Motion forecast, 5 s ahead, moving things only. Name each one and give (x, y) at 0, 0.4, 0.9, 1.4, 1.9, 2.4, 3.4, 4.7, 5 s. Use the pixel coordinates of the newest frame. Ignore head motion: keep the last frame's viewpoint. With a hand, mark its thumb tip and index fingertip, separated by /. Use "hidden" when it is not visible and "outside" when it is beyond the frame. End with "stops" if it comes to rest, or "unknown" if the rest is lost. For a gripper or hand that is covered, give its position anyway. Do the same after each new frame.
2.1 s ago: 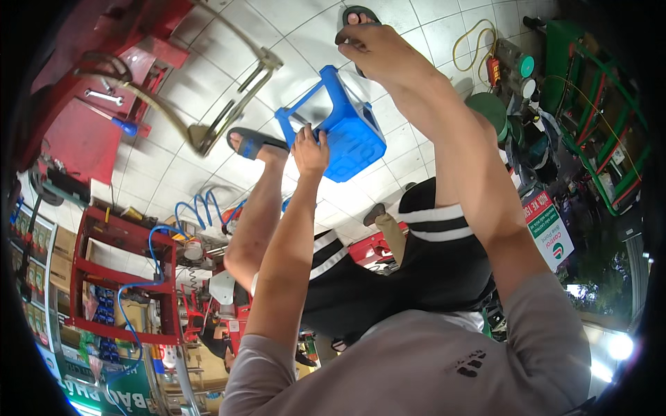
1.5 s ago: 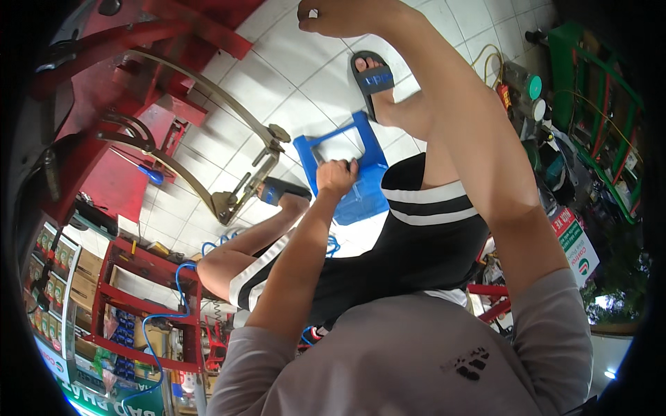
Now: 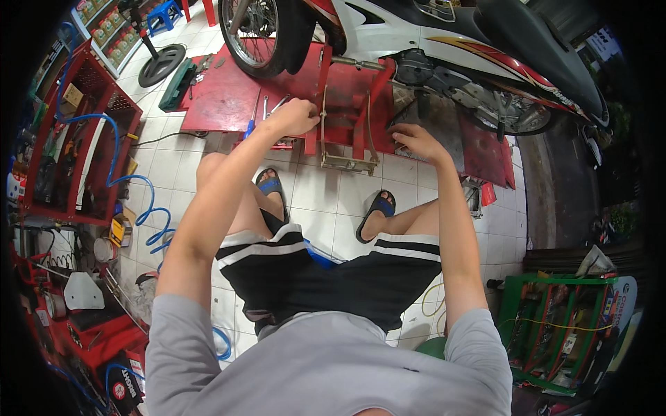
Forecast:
threaded clamp screw with round disc: (370, 66) (370, 66) (381, 65) (385, 66) (385, 65) (386, 65) (387, 65) (391, 67) (392, 68)
left hand: (316, 120)/(313, 117) (351, 85)/(356, 91) (383, 73)/(380, 78) (371, 70)/(370, 72) (384, 76)/(381, 78) stops
right hand: (395, 136)/(390, 131) (401, 84)/(396, 82) (391, 80)/(393, 66) (409, 70)/(408, 59) (410, 68)/(408, 59) (415, 68)/(414, 59) (417, 67)/(411, 61) (426, 69)/(416, 66) (431, 71)/(418, 69)

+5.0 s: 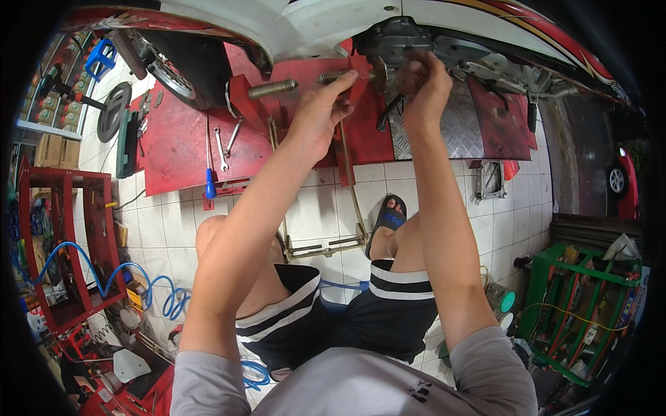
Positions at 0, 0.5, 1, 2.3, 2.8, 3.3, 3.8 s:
left hand: (351, 77)/(350, 80) (351, 78)/(351, 79) (351, 79)/(350, 80) (321, 72)/(326, 77) (338, 101)/(335, 109) (328, 79)/(326, 70) (331, 85)/(324, 67)
right hand: (431, 54)/(408, 52) (428, 54)/(406, 48) (420, 52)/(400, 49) (404, 58)/(385, 57) (402, 58)/(383, 58) (406, 57)/(389, 56) (407, 57)/(390, 56)

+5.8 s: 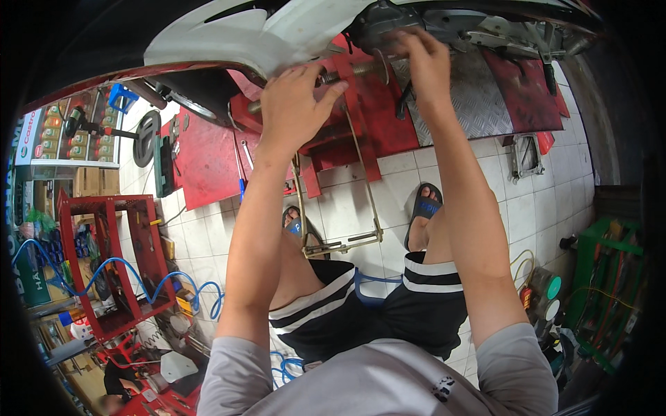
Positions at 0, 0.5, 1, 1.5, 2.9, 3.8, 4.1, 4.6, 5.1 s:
threaded clamp screw with round disc: (362, 69) (369, 68) (371, 68) (372, 68) (377, 67) (365, 66) stops
left hand: (343, 86)/(321, 67) (346, 84)/(323, 72) (352, 83)/(325, 73) (349, 83)/(322, 76) (355, 72)/(344, 50) (346, 65)/(353, 63) (346, 64)/(347, 58) (359, 78)/(352, 66) (357, 75)/(352, 65)
right hand: (406, 34)/(390, 32) (418, 32)/(402, 33) (428, 38)/(415, 25) (428, 34)/(409, 27) (424, 35)/(408, 33) (435, 39)/(417, 37) (417, 38)/(402, 39) (390, 45)/(375, 55) (382, 46)/(371, 59)

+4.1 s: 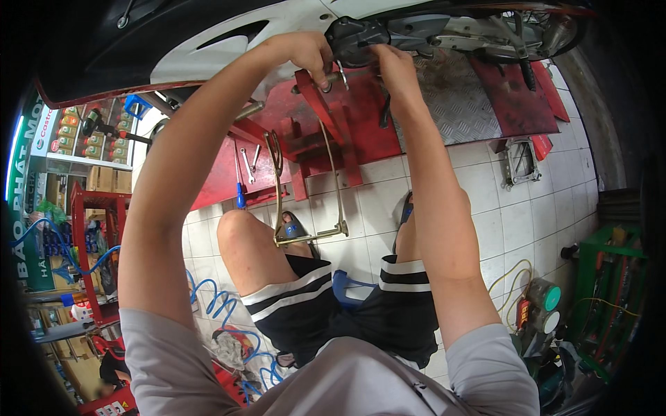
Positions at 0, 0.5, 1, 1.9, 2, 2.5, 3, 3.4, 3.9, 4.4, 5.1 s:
left hand: (318, 77)/(321, 72) (329, 89)/(325, 79) (327, 86)/(324, 78) (329, 86)/(327, 76) (332, 88)/(330, 82) (328, 83)/(330, 74) (324, 84)/(330, 73) (324, 86)/(329, 77) (326, 82)/(332, 73) (326, 87)/(327, 81) (327, 93)/(326, 80)
right hand: (374, 48)/(365, 51) (351, 57)/(345, 67) (344, 59)/(342, 71) (347, 59)/(348, 68) stops

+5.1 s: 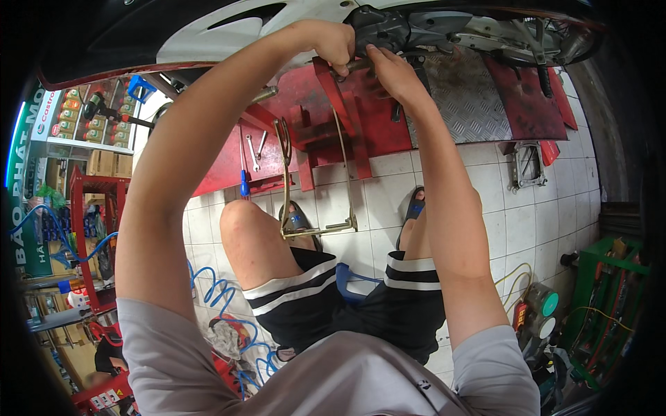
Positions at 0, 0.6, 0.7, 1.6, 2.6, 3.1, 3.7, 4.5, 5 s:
left hand: (342, 82)/(341, 68) (340, 83)/(343, 70) (339, 78)/(342, 64) (342, 79)/(343, 69) (342, 85)/(346, 76) (344, 83)/(348, 76) (343, 74)/(350, 67) (349, 76)/(349, 67) (351, 71)/(348, 68)
right hand: (367, 46)/(366, 57) (367, 47)/(362, 61) (369, 45)/(364, 57) (368, 47)/(367, 59) (378, 36)/(368, 40) (385, 35)/(371, 44) (381, 44)/(368, 49) (379, 44)/(366, 63) (377, 40)/(366, 56)

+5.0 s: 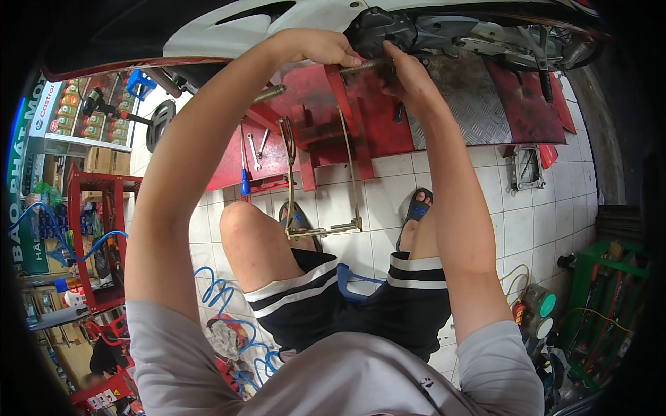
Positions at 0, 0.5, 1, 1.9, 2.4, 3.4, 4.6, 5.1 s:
threaded clamp screw with round disc: (373, 66) (381, 67) (392, 139) hidden hidden hidden hidden hidden
threaded clamp screw with round disc: (270, 94) (270, 94) (245, 105) (259, 97) (261, 97) (249, 104) stops
left hand: (359, 72)/(355, 69) (364, 66)/(361, 49) (249, 110)/(254, 104) (252, 96)/(261, 92) (234, 88)/(259, 112) (222, 90)/(249, 90) (218, 99)/(246, 111) (221, 96)/(245, 102)
right hand: (386, 43)/(374, 58) (382, 62)/(384, 68) (396, 137)/(392, 131) (349, 102)/(352, 77) (338, 85)/(366, 71) (366, 59)/(362, 55) (371, 59)/(366, 58) (372, 59)/(367, 58)

